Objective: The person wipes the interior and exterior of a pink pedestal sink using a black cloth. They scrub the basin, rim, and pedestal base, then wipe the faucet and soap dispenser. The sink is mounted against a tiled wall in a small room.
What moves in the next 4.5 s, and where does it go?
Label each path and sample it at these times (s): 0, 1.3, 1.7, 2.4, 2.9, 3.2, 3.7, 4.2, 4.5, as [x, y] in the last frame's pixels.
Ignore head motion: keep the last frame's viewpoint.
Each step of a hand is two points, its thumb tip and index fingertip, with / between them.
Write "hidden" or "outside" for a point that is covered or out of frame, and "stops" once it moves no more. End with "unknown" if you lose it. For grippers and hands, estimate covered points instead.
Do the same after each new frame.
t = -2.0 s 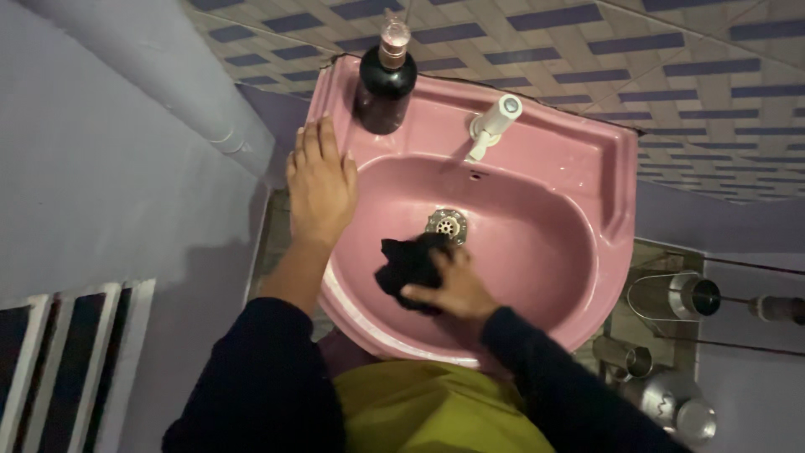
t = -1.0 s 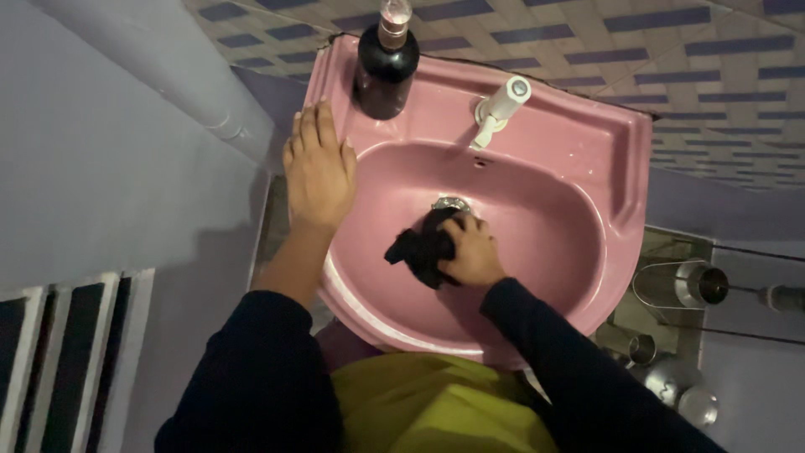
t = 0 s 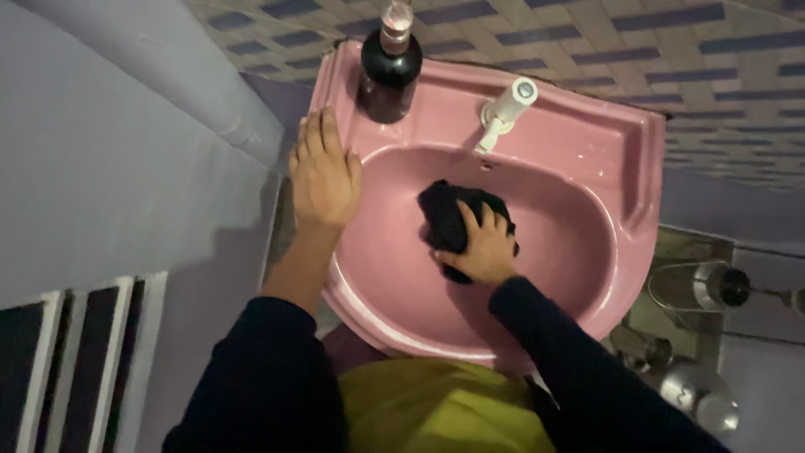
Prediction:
black cloth: [458, 224] [454, 279] [411, 300] [451, 209] [371, 266] [407, 201] [375, 259] [436, 180] [443, 181]
right hand: [439, 258]/[462, 202] [485, 278]/[471, 255] [417, 329]/[409, 286] [458, 249]/[452, 205] [373, 296]/[363, 241] [414, 234]/[403, 189] [384, 283]/[369, 248] [437, 198]/[451, 153] [446, 212]/[450, 169]

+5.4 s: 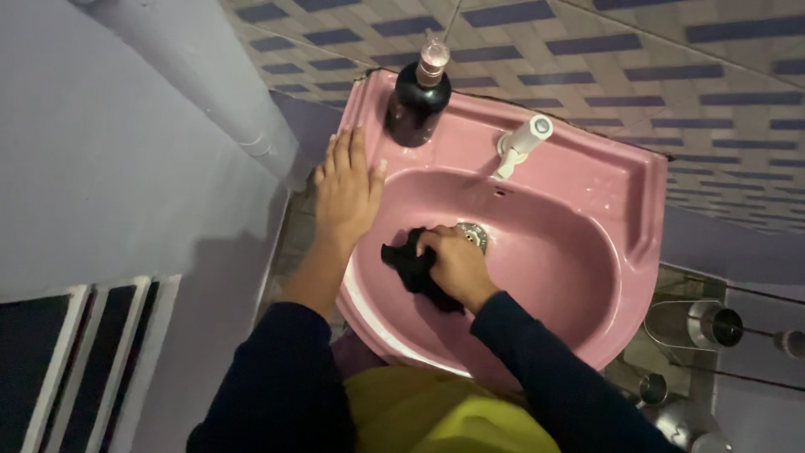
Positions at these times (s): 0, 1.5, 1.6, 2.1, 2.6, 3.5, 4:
black cloth: [419, 268] [504, 201] [488, 195] [449, 216] [443, 234] [552, 220] [478, 213]
right hand: [435, 261]/[419, 249] [486, 241]/[503, 203] [466, 232]/[481, 196] [429, 251]/[432, 216] [440, 259]/[439, 225] [545, 243]/[561, 219] [466, 220]/[487, 202]

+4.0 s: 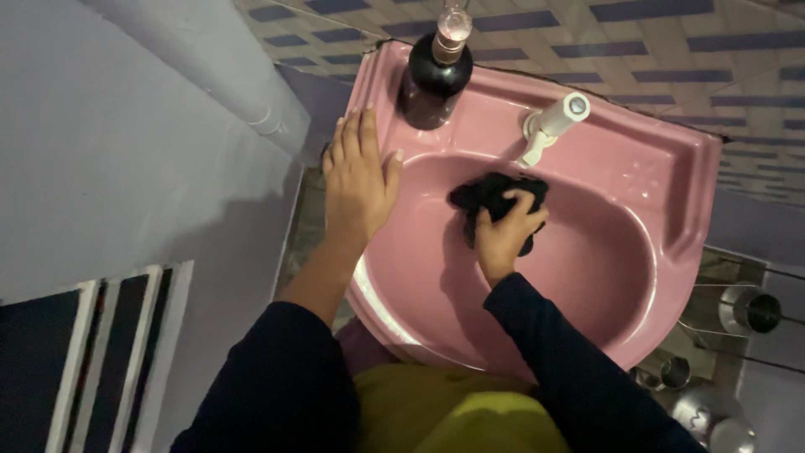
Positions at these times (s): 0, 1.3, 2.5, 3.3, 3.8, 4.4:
black cloth: [498, 205] [508, 236] [463, 224] [423, 315] [521, 316] [448, 240]
left hand: [398, 156]/[367, 107] [390, 157]/[360, 109] [389, 154]/[364, 108] [377, 146]/[362, 108] [382, 150]/[364, 108] [380, 152]/[363, 109]
right hand: [485, 212]/[509, 194] [497, 237]/[539, 229] [478, 209]/[471, 194] [403, 331]/[411, 294] [511, 286]/[505, 277] [455, 215]/[460, 191]

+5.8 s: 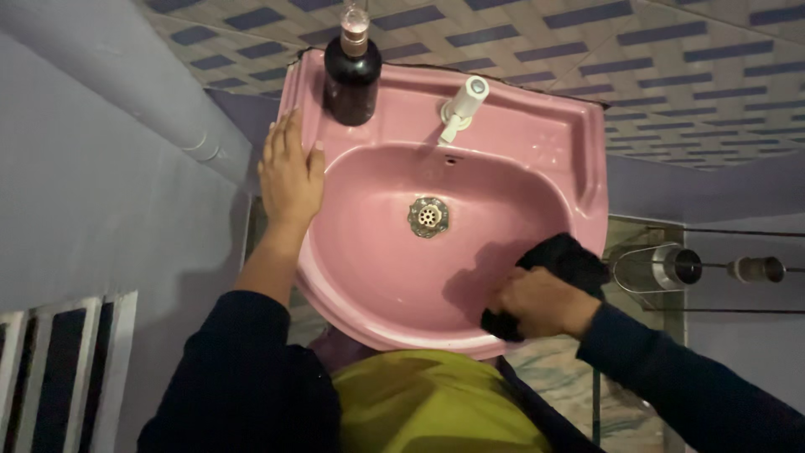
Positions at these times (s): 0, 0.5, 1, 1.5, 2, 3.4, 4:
black cloth: [551, 279] [596, 245] [491, 326] [545, 262] [521, 309] [503, 319] [531, 319]
left hand: [320, 150]/[295, 110] [325, 149]/[300, 107] [332, 153]/[302, 111] [329, 154]/[301, 110] [329, 156]/[300, 111] [407, 275]/[399, 251] [407, 281]/[400, 269]
right hand: [516, 321]/[510, 308] [588, 228]/[600, 195] [482, 302]/[476, 281] [558, 243]/[559, 214] [518, 303]/[527, 271] [506, 374]/[478, 339] [511, 355]/[507, 319]

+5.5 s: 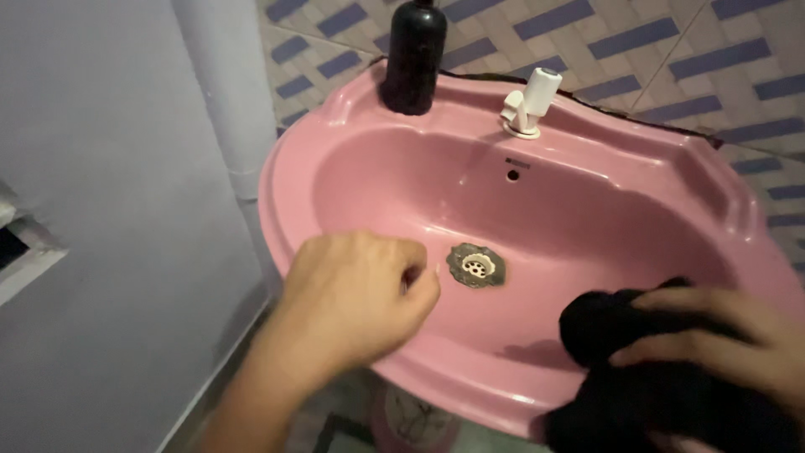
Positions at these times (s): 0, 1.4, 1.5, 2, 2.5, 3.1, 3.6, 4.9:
black cloth: [660, 371] outside outside [787, 214] [782, 242] [747, 184] outside outside
left hand: [426, 270]/[399, 291] [455, 293]/[416, 302] [466, 289]/[431, 294] outside/[773, 329] [781, 387]/[744, 324] [786, 387]/[748, 322] [798, 394]/[754, 325] [799, 392]/[744, 325]
right hand: [652, 410]/[623, 350] outside outside outside [787, 254]/outside [753, 180]/[747, 149] outside outside

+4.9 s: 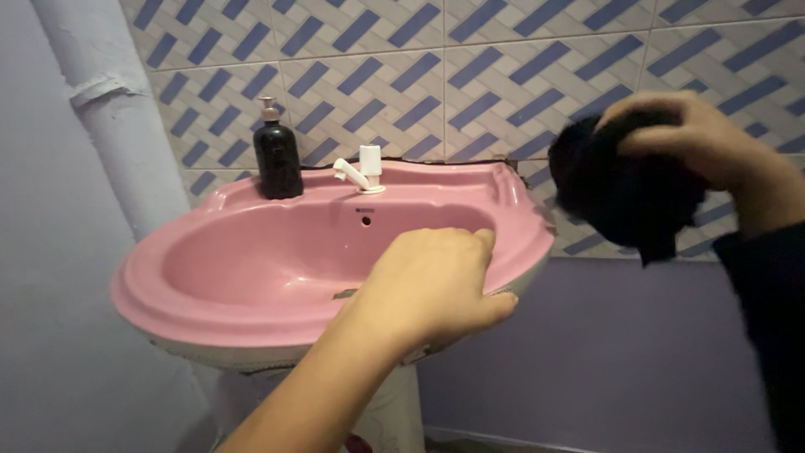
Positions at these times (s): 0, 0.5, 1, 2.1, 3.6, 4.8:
black cloth: [626, 182] [521, 192] [528, 203] [546, 230] [532, 314] [539, 297]
left hand: [500, 300]/[468, 269] [502, 311]/[468, 275] [497, 309]/[467, 273] [499, 310]/[470, 274] [516, 248]/[460, 291] [513, 247]/[452, 287]
right hand: [618, 149]/[602, 130] [513, 185]/[507, 179] [531, 213]/[528, 186] [535, 219]/[521, 200] [522, 373]/[529, 324] [521, 323]/[539, 274]

